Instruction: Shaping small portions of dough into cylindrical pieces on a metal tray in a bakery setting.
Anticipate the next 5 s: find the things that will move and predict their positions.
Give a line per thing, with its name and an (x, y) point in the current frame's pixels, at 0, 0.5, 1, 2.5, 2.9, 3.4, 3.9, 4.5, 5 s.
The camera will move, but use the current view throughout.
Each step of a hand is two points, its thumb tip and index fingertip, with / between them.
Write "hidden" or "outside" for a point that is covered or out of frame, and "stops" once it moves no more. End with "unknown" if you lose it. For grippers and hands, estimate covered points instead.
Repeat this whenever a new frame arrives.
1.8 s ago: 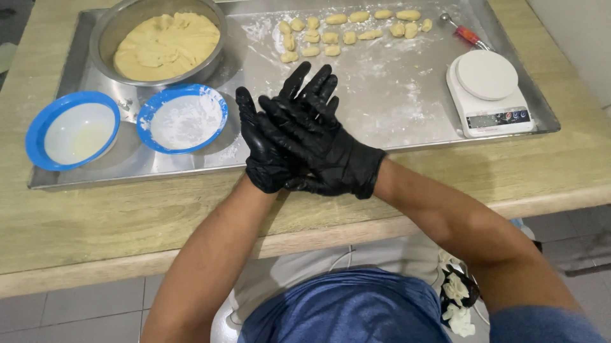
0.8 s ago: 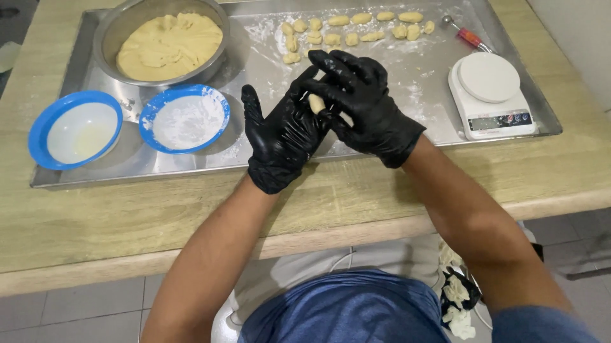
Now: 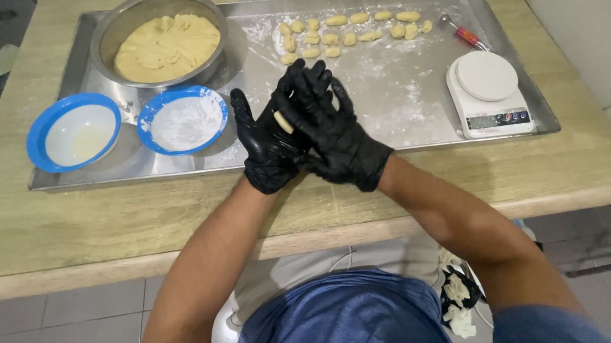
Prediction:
small cylindrical dough piece: (284, 122) (293, 109) (293, 110) (297, 128) (288, 124) (329, 77) (363, 58) (352, 52) (354, 51)
left hand: (233, 87)/(297, 61) (235, 89)/(295, 66) (239, 90)/(300, 59) (256, 90)/(322, 81) (235, 89)/(275, 62) (259, 76)/(285, 52) (288, 124)/(287, 108) stops
right hand: (286, 165)/(276, 101) (296, 139)/(285, 88) (293, 134)/(285, 85) (300, 139)/(291, 93) (281, 131)/(284, 110) (329, 83)/(326, 72) (364, 62)/(361, 51) (358, 54)/(351, 45) (373, 34)/(363, 26)

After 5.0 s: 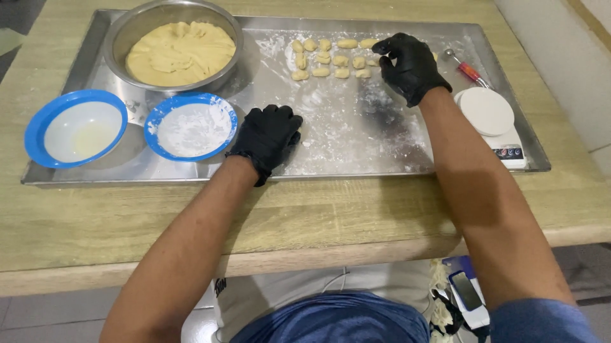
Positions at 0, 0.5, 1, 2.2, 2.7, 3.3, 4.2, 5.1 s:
tiny dough scrap: hidden hidden hidden hidden (333, 122) (337, 109) stops
left hand: (292, 134)/(293, 126) (292, 134)/(293, 127) (290, 128)/(292, 126) (301, 129)/(299, 112) (300, 115)/(298, 104) (168, 57)/(167, 28) (146, 4)/(156, 4) (156, 64)/(157, 49)
right hand: (382, 60)/(373, 51) (370, 73)/(364, 67) (363, 73)/(356, 67) (350, 121)/(332, 106) (360, 139)/(334, 126) (362, 118)/(348, 110) (362, 136)/(351, 127) (363, 137)/(350, 131)

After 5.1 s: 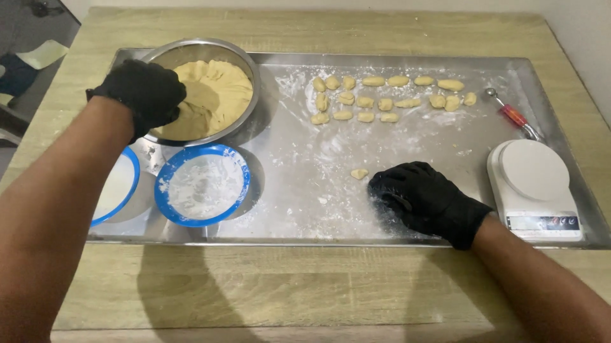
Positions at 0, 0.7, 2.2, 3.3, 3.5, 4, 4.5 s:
soft stretchy lump of dough: hidden (169, 61) (365, 128) (357, 166) (345, 173) (351, 175) (352, 176)
left hand: (169, 116)/(171, 99) (146, 79)/(165, 39) (370, 144)/(366, 127) (317, 148)/(327, 130) (254, 146)/(273, 129) (215, 192)/(219, 174) (255, 224)/(234, 184)
right hand: (385, 200)/(371, 190) (385, 201)/(370, 190) (396, 170)/(396, 154) (371, 171)/(360, 149) (358, 196)/(343, 160) (368, 199)/(347, 166) (376, 203)/(350, 170)

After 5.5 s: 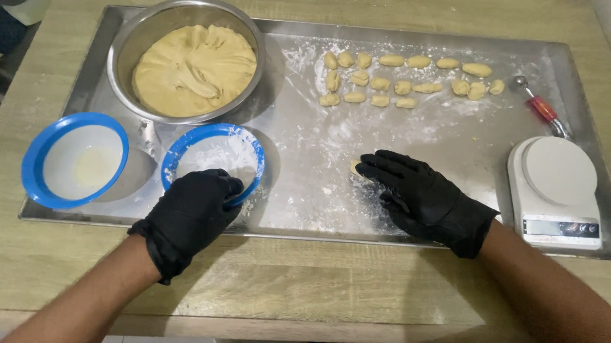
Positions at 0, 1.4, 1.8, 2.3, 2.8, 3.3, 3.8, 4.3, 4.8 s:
blue-rimmed bowl of flour: (213, 166) (406, 81) (398, 88) (408, 94) (405, 97) (402, 96) (393, 88) (314, 87) (225, 166)
left hand: (241, 211)/(243, 189) (360, 93)/(342, 54) (353, 94)/(351, 90) (360, 100)/(357, 92) (360, 103)/(357, 96) (359, 100)/(356, 90) (352, 95)/(347, 90) (279, 107)/(280, 106) (186, 175)/(193, 180)
right hand: (384, 199)/(358, 166) (416, 97)/(405, 111) (436, 93)/(437, 79) (397, 131)/(379, 99) (410, 140)/(386, 126) (410, 150)/(386, 135) (414, 157)/(387, 131) (427, 153)/(411, 125) (390, 180)/(376, 147)

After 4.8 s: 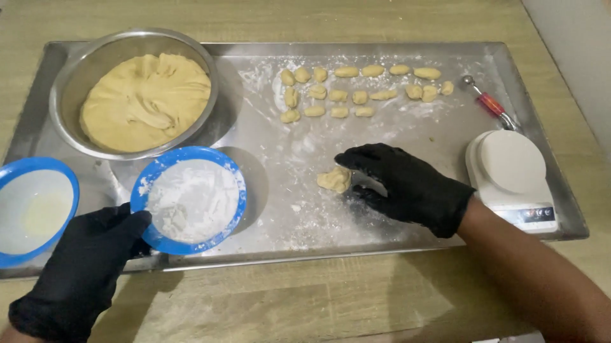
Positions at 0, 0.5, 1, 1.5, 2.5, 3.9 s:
soft stretchy lump of dough: (334, 179) (351, 149) (340, 165) (353, 161) (361, 168) (357, 162)
left hand: (147, 215)/(156, 219) (130, 208)/(127, 211) (321, 209)/(313, 174) (345, 176)/(341, 152) (331, 187)/(341, 159) (332, 175)/(330, 160)
right hand: (356, 194)/(339, 163) (357, 161)/(341, 142) (370, 188)/(342, 163) (354, 173)/(349, 148) (377, 165)/(375, 163) (365, 164)/(361, 149)

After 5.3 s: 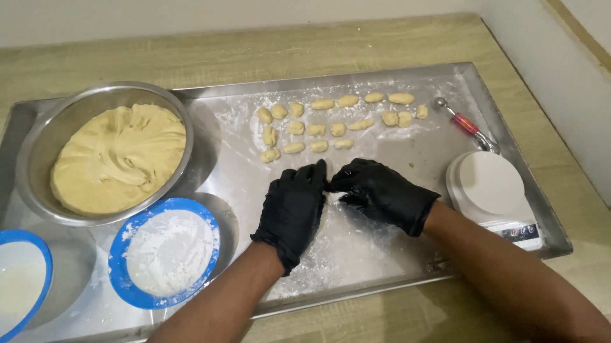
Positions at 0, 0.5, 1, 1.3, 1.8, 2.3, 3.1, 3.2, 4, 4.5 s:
soft stretchy lump of dough: (327, 192) (331, 186) (334, 182) (333, 191) (339, 198) (335, 186) (329, 195) (328, 194) (339, 189) (337, 195)
left hand: (321, 197)/(323, 174) (322, 191)/(314, 191) (326, 194)/(314, 183) (320, 204)/(318, 193) (325, 206)/(327, 194) (322, 196)/(323, 185) (320, 205)/(322, 191) (321, 203)/(321, 189) (331, 200)/(334, 183) (324, 209)/(322, 203)
right hand: (335, 198)/(335, 195) (336, 189)/(338, 173) (348, 177)/(350, 164) (340, 199)/(338, 179) (343, 196)/(340, 170) (349, 186)/(345, 170) (332, 197)/(329, 188) (327, 201)/(325, 190) (332, 202)/(334, 183) (344, 201)/(345, 189)

